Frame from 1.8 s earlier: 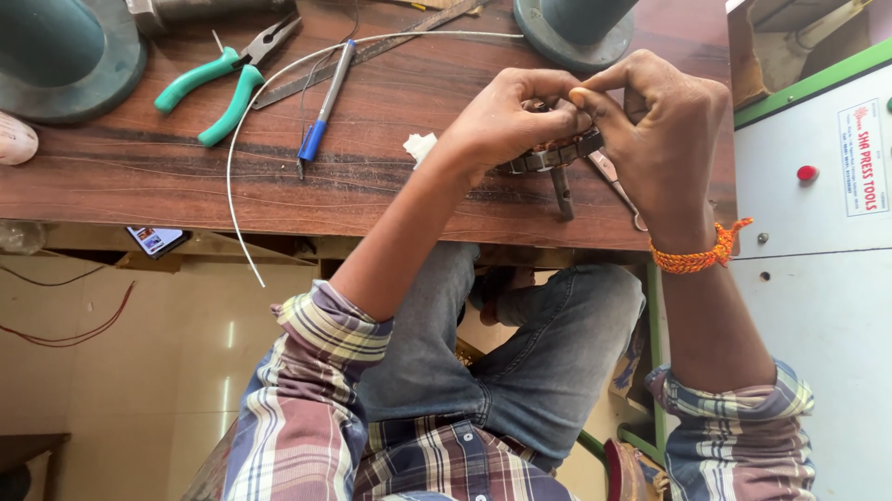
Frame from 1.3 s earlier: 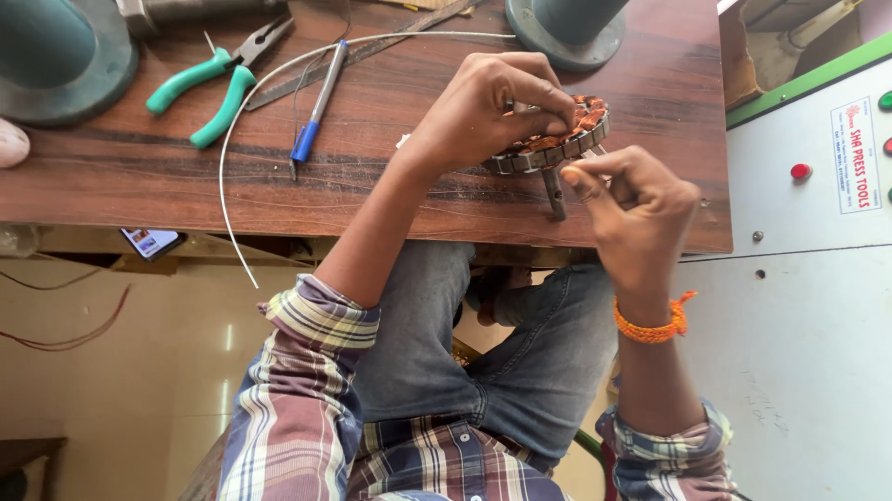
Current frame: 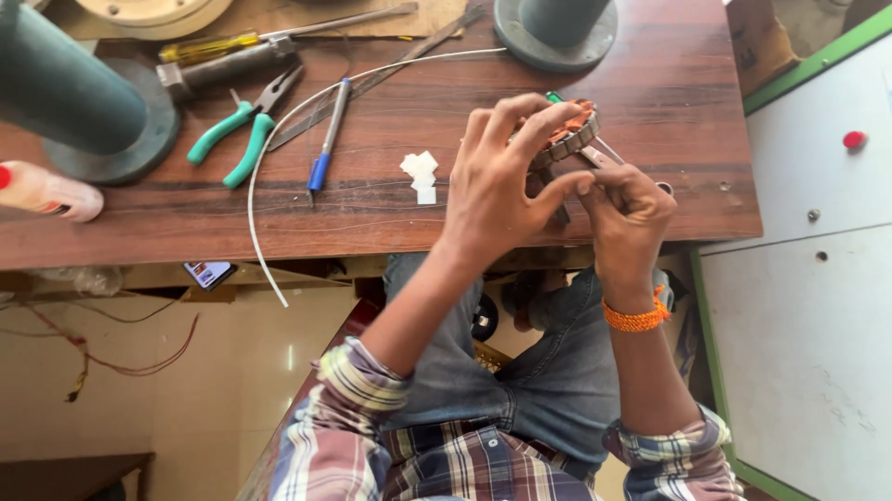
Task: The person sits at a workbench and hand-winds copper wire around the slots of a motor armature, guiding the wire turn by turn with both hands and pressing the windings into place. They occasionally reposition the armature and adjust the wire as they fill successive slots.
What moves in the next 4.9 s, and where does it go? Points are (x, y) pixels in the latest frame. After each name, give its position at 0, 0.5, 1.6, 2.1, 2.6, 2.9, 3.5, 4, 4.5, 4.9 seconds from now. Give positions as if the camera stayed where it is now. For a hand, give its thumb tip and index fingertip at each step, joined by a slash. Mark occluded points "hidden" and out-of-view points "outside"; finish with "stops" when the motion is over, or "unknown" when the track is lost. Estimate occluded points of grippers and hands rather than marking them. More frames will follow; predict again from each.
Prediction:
copper-wound motor armature: (548, 139) (543, 144) (527, 142) (531, 142) (530, 139) (532, 139) (545, 141) (539, 143) stops
left hand: (577, 174)/(564, 113) (568, 166)/(554, 128) (562, 128)/(539, 119) (544, 129)/(556, 118) (542, 131)/(554, 116) (541, 129)/(554, 109) (584, 158)/(560, 126) (571, 166)/(556, 131) (560, 120)/(550, 87) (549, 131)/(560, 115)
right hand: (580, 176)/(584, 177) (606, 162)/(611, 157) (555, 96)/(546, 81) (552, 124)/(563, 119) (544, 178)/(554, 177) (564, 177)/(575, 182) (628, 144)/(632, 139) (587, 108)/(583, 99) (556, 79)/(556, 79) (561, 144)/(573, 142)

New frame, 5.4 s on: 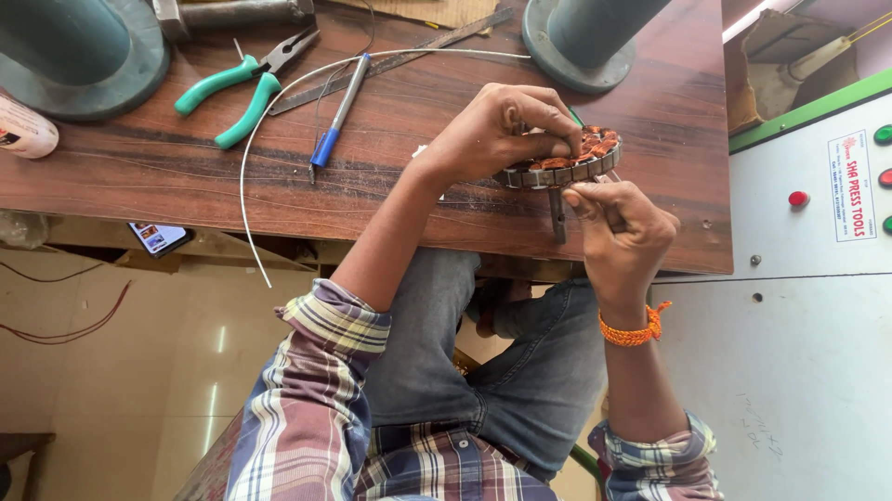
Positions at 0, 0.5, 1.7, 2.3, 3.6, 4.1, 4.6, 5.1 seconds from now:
left hand: (569, 154)/(583, 140) (589, 185)/(590, 143) (567, 186)/(568, 146) (564, 189)/(567, 151) (552, 149)/(563, 145) (569, 178)/(588, 128) (572, 183)/(570, 149) (579, 184)/(566, 151)
right hand: (572, 189)/(580, 193) (617, 183)/(625, 181) (646, 165)/(651, 171) (602, 121)/(599, 115) (563, 173)/(571, 172) (574, 199)/(578, 202) (629, 180)/(634, 187) (611, 131)/(612, 129)

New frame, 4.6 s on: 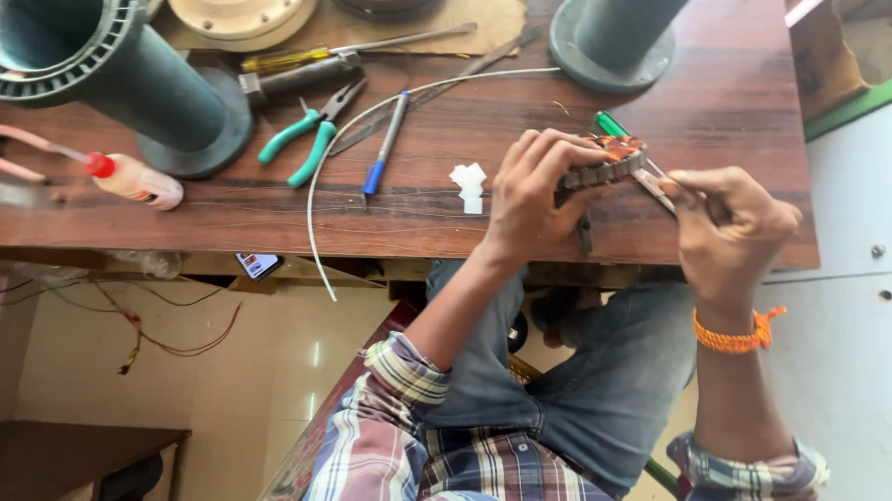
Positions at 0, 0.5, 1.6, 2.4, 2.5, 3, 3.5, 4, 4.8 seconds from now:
left hand: (605, 189)/(597, 156) (613, 189)/(593, 159) (583, 158)/(597, 144) (622, 186)/(600, 154) (621, 186)/(599, 154) (604, 146)/(579, 125) (590, 152)/(601, 148) (602, 177)/(604, 143) (621, 188)/(607, 157)
right hand: (672, 179)/(678, 186) (640, 133)/(639, 132) (595, 200)/(606, 203) (668, 158)/(676, 161) (653, 144)/(658, 144) (603, 113)/(600, 110) (600, 178)/(613, 173) (604, 221)/(608, 225) (650, 140)/(656, 139)

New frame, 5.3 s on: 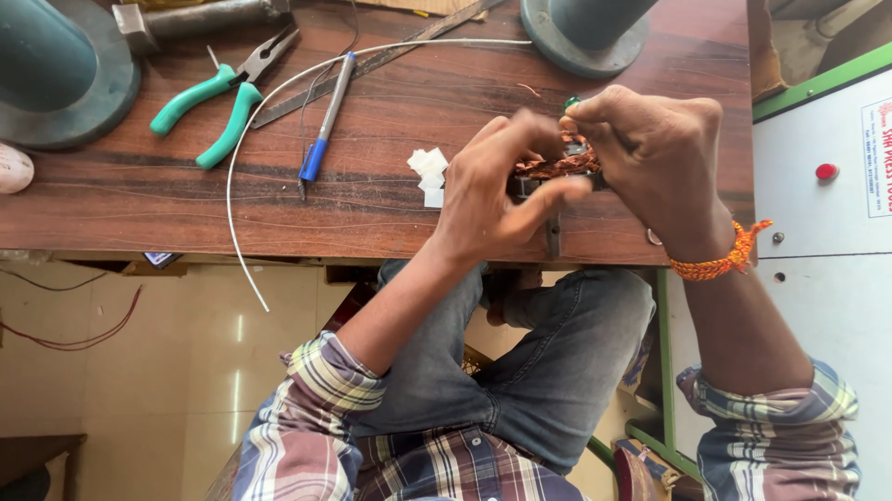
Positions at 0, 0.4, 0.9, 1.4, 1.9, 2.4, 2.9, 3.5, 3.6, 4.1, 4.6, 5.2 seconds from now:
copper-wound motor armature: (552, 168) (560, 164) (566, 163) (571, 166) (577, 161) (581, 165) (575, 165) (561, 162) stops
left hand: (588, 183)/(559, 144) (590, 137)/(597, 127) (568, 161)/(583, 143) (596, 202)/(587, 153) (586, 196)/(586, 157) (582, 199)/(598, 133) (577, 199)/(598, 155) (571, 198)/(577, 158) (575, 200)/(578, 156) (608, 136)/(617, 103) (575, 159)/(589, 143) (563, 159)/(585, 142)
right hand: (577, 110)/(578, 111) (592, 111)/(605, 115) (574, 206)/(582, 203) (619, 254)/(604, 250) (661, 221)/(631, 235) (645, 221)/(616, 239) (711, 219)/(672, 234) (692, 31)/(665, 88) (669, 25)/(649, 71) (677, 12)/(665, 76) (659, 159)/(625, 200) (633, 207)/(602, 223)

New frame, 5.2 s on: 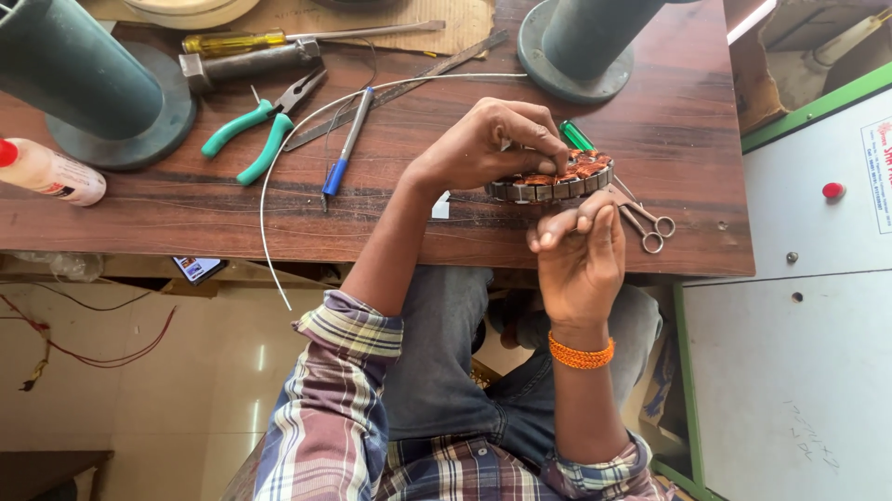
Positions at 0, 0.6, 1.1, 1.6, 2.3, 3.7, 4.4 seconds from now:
left hand: (550, 171)/(569, 156) (562, 201)/(569, 159) (579, 203)/(570, 165) (575, 202)/(570, 165) (576, 161)/(558, 129) (583, 202)/(571, 166) (588, 188)/(567, 149)
right hand: (616, 212)/(589, 228) (603, 220)/(576, 235) (700, 203)/(677, 231) (746, 110)/(716, 172) (654, 64)/(638, 122) (736, 188)/(699, 226) (669, 78)/(643, 128)

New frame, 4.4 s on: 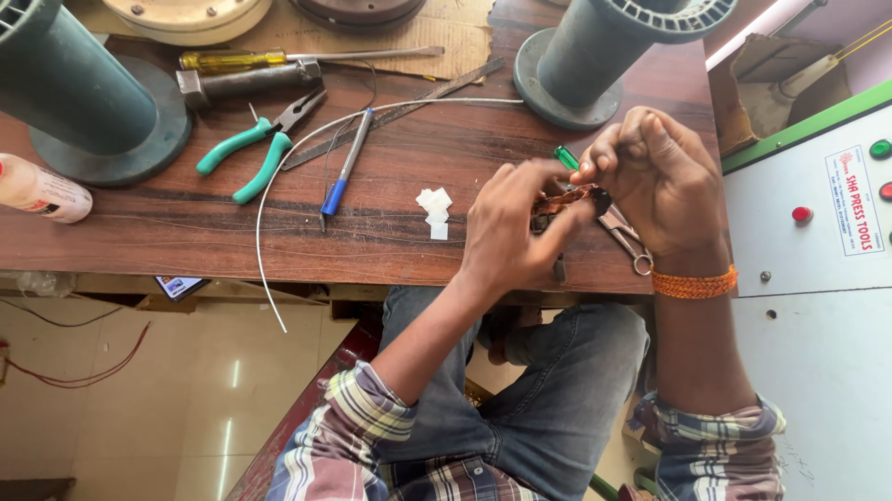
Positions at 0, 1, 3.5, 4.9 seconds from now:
left hand: (588, 216)/(567, 177) (548, 198)/(566, 184) (581, 192)/(590, 176) (584, 227)/(573, 196)
right hand: (664, 115)/(639, 160) (621, 225)/(598, 254) (666, 220)/(638, 241) (683, 228)/(665, 249)

